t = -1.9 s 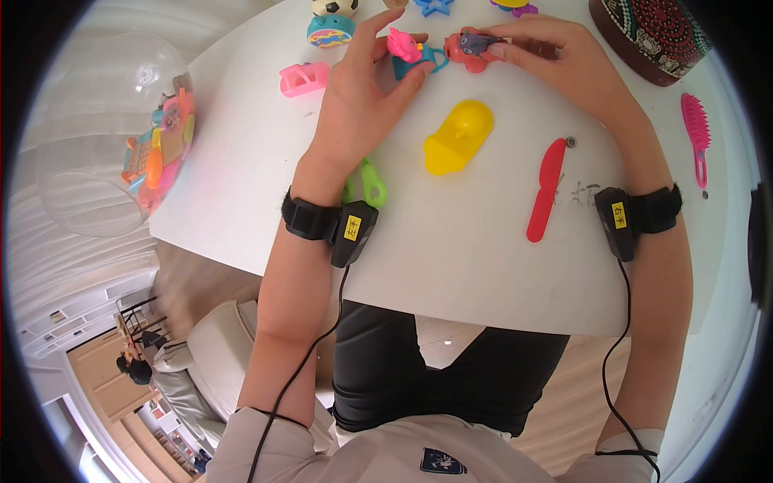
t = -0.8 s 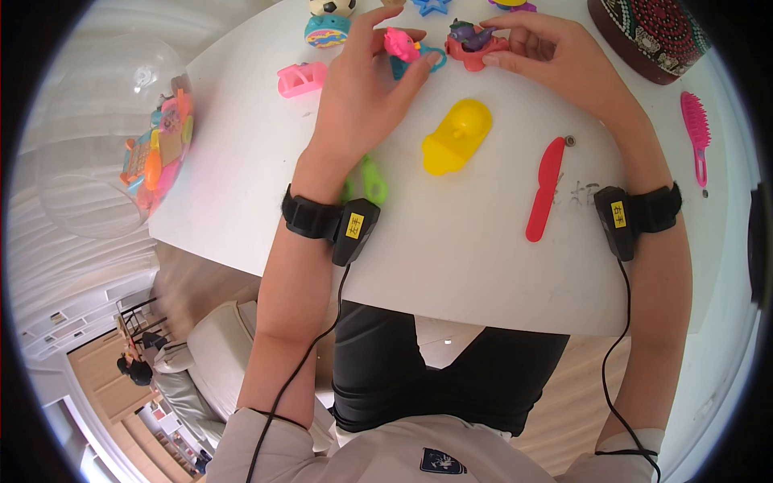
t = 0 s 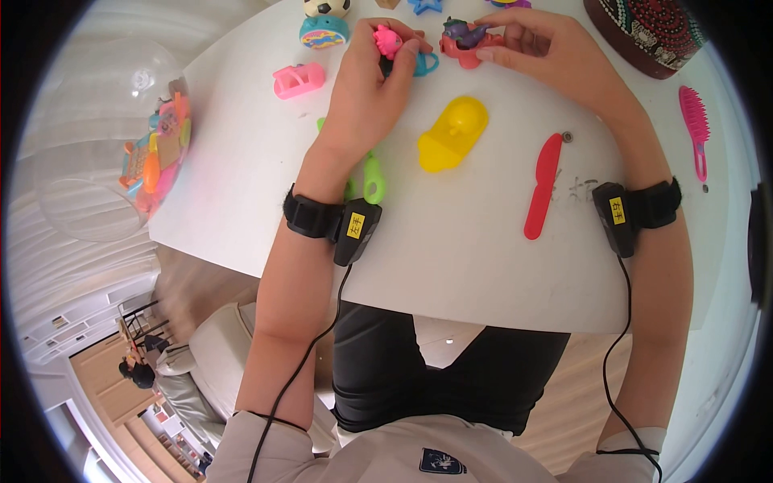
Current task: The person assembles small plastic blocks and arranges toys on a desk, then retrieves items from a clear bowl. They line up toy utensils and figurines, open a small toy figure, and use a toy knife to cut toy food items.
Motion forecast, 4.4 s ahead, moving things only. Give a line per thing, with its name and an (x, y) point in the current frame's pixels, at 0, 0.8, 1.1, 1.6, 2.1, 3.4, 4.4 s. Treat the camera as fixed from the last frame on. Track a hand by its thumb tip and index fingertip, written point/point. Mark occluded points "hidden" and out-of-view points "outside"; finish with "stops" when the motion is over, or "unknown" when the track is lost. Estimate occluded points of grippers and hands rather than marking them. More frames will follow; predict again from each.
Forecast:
pink toy figurine: (388, 41) (385, 41) (385, 41) (383, 40) (378, 40) (351, 33) (353, 34)
left hand: (412, 48)/(409, 39) (411, 52)/(407, 37) (411, 54)/(410, 38) (410, 52)/(403, 32) (403, 49)/(397, 26) (386, 33)/(378, 11) (394, 38)/(374, 12)

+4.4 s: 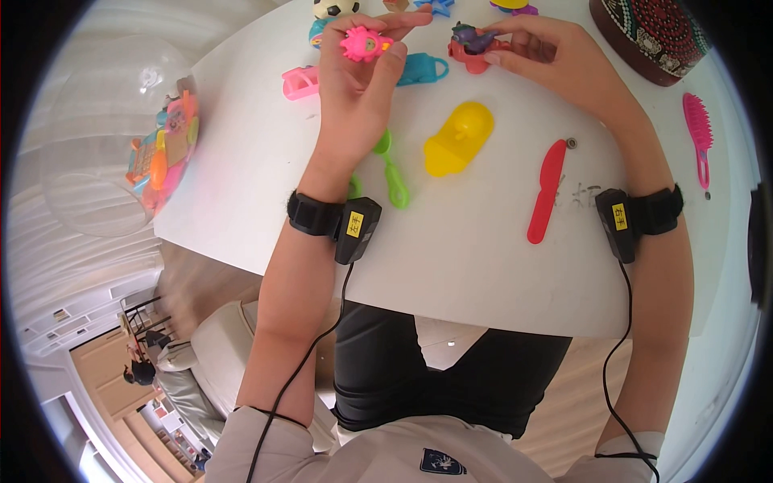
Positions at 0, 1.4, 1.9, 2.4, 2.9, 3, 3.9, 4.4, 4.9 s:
pink toy figurine: (364, 45) (405, 39) (423, 36) (432, 38) (433, 33) (432, 33) (393, 32) (402, 45) (403, 44)
purple toy figurine: (475, 39) (472, 40) (466, 38) (468, 35) (472, 36) (479, 14) (469, 42) stops
left hand: (403, 49)/(385, 24) (420, 58)/(411, 21) (434, 64)/(417, 26) (441, 71)/(426, 29) (436, 62)/(414, 19) (437, 63)/(415, 26) (409, 54)/(392, 15) (412, 68)/(400, 32) (408, 64)/(398, 32)
right hand: (503, 61)/(485, 35) (501, 52)/(495, 39) (508, 44)/(487, 27) (512, 42)/(490, 25) (527, 33)/(495, 15) (529, 33)/(495, 17) (503, 48)/(487, 34) (496, 45)/(477, 31) (500, 45)/(477, 31)

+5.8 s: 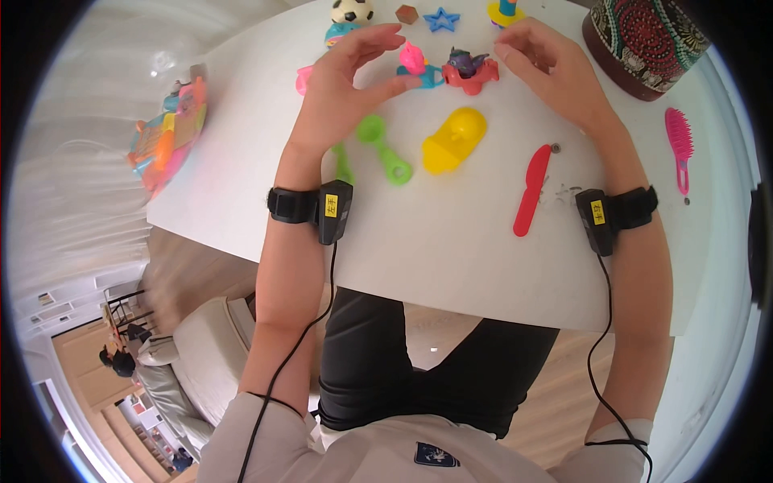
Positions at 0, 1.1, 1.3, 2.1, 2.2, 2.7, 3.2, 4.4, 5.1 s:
red toy knife: hidden (542, 163) (551, 160) (605, 162) (613, 150) (529, 76) (536, 69) (523, 6) (508, 19)
green toy knife: (342, 159) (342, 159) (326, 159) (341, 121) (321, 88) (321, 57) (361, 70) (369, 25) (385, 30)
left hand: (411, 79)/(399, 34) (406, 202)/(400, 184) (399, 200)/(373, 189) (341, 154)/(338, 148) (334, 134)/(339, 127) (334, 116)/(358, 109) (388, 140)/(397, 122) (375, 53)/(367, 48) (389, 59)/(382, 51)
right hand: (504, 54)/(500, 45) (540, 192)/(549, 178) (554, 182)/(563, 168) (598, 169)/(604, 160) (600, 154)/(606, 141) (515, 82)/(518, 72) (536, 94)/(546, 75) (517, 29)/(512, 15) (505, 47)/(503, 31)

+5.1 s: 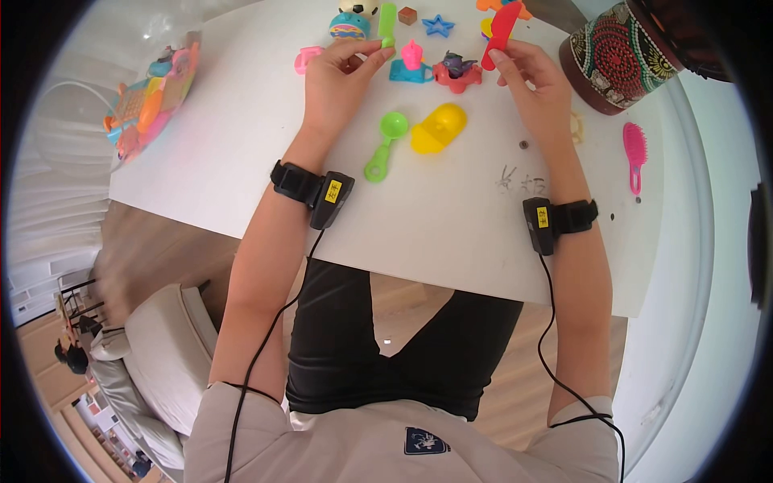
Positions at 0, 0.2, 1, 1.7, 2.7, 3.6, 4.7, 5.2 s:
red toy knife: (500, 35) (500, 37) (483, 50) (471, 47) (451, 36) (442, 38) stops
green toy knife: (388, 27) (385, 27) (402, 36) (407, 41) (431, 30) (443, 38) (442, 33) (445, 32)
left hand: (388, 53)/(380, 45) (387, 55)/(380, 46) (385, 57)/(388, 40) (387, 59)/(396, 42) (399, 48)/(406, 33) (402, 48)/(406, 29) (404, 47)/(407, 33) (405, 47)/(410, 35)
right hand: (493, 58)/(494, 44) (492, 58)/(493, 44) (493, 62)/(489, 46) (489, 64)/(484, 52) (474, 48)/(469, 37) (468, 54)/(463, 43) stops

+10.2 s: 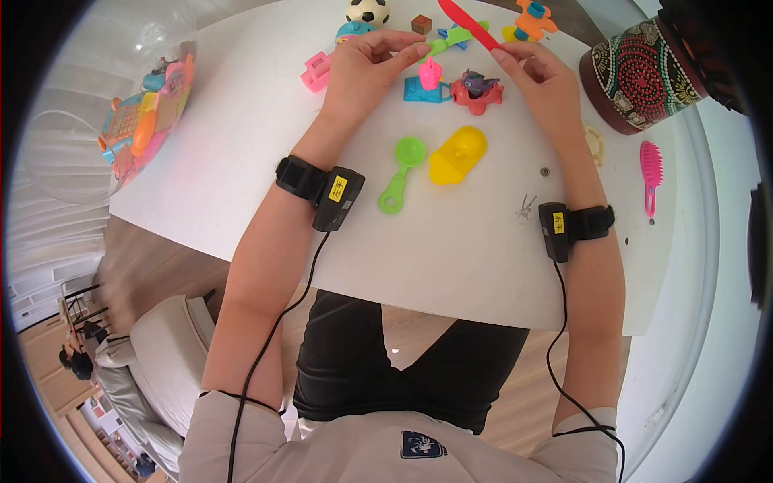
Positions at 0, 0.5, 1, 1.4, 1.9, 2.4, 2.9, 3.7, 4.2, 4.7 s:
red toy knife: (472, 27) (462, 40) (461, 41) (467, 38) (460, 46) (460, 40) (455, 51) (466, 38) (460, 45) (455, 52)
right hand: (495, 60)/(497, 52) (494, 63)/(493, 50) (489, 68)/(484, 54) (492, 67)/(487, 54) (488, 69)/(485, 56) (491, 68)/(486, 54) (488, 71)/(484, 59) (490, 69)/(485, 56) (490, 67)/(488, 57) (488, 75)/(482, 62)

